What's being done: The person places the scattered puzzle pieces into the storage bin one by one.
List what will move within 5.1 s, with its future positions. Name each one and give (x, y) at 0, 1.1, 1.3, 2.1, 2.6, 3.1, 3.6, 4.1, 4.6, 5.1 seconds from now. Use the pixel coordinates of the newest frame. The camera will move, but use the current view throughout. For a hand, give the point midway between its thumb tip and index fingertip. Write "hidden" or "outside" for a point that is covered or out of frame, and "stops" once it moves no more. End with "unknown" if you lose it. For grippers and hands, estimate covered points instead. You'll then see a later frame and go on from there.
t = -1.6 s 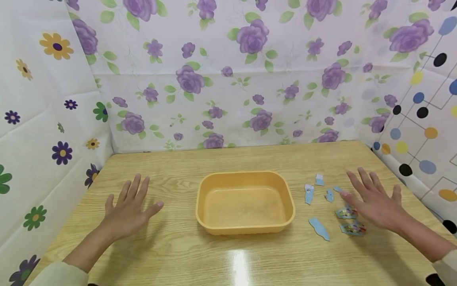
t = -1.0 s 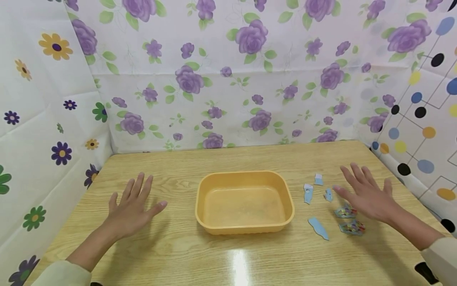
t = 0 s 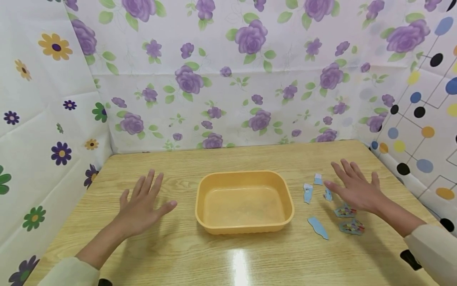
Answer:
right hand: (324, 170) (323, 169) (323, 169) (323, 171) (320, 173) (319, 174) (314, 177) stops

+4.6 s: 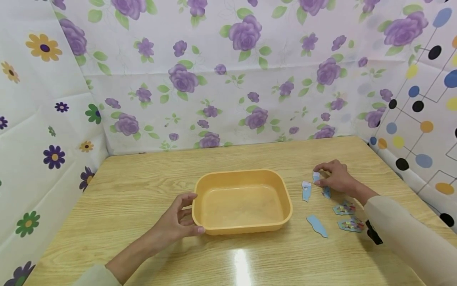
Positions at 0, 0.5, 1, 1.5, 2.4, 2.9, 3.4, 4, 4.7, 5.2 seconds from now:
small blue and white puzzle piece: (316, 176) (317, 176) (317, 173) (314, 167) (298, 160) (289, 158) (279, 160) (263, 164) (247, 170) (236, 176)
right hand: (309, 176) (309, 175) (309, 171) (307, 165) (292, 159) (284, 157) (273, 159) (258, 163) (242, 169) (232, 176)

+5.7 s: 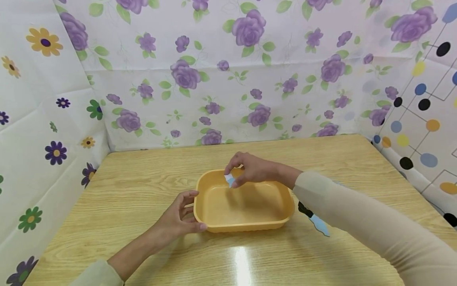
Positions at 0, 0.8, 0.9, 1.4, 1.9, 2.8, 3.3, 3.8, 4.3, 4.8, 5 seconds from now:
small blue and white puzzle piece: (230, 180) (221, 186) (220, 186) (220, 199) stops
right hand: (226, 180) (216, 186) (216, 185) (211, 185) (217, 184) (226, 180) (234, 176) (249, 172) (261, 167) (276, 165) (283, 164)

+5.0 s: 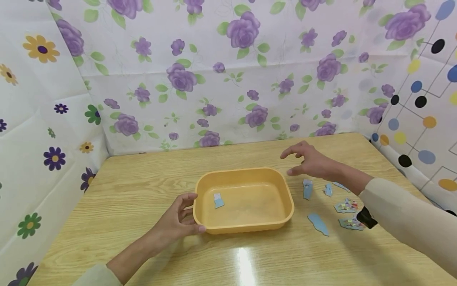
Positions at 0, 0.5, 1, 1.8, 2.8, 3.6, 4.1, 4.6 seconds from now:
right hand: (280, 164) (297, 163) (315, 166) (334, 177) (337, 183) stops

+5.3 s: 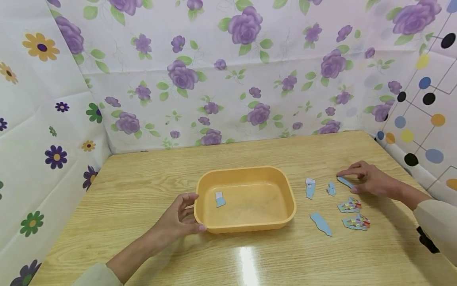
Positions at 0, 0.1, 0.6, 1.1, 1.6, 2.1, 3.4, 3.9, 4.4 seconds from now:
thin blue puzzle piece: (346, 182) (345, 182) (348, 178) (341, 172) (328, 164) (316, 156) (273, 157) (259, 164) (248, 172)
right hand: (338, 182) (338, 181) (338, 178) (334, 171) (321, 163) (309, 155) (268, 157) (255, 165) (243, 173)

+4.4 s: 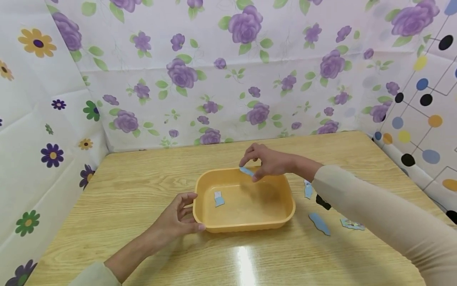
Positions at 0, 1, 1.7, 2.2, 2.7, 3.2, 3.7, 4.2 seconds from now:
thin blue puzzle piece: (247, 172) (239, 191) stops
right hand: (243, 173) (234, 178) (243, 174) (254, 167) (268, 164) (281, 164) (294, 167) (313, 174)

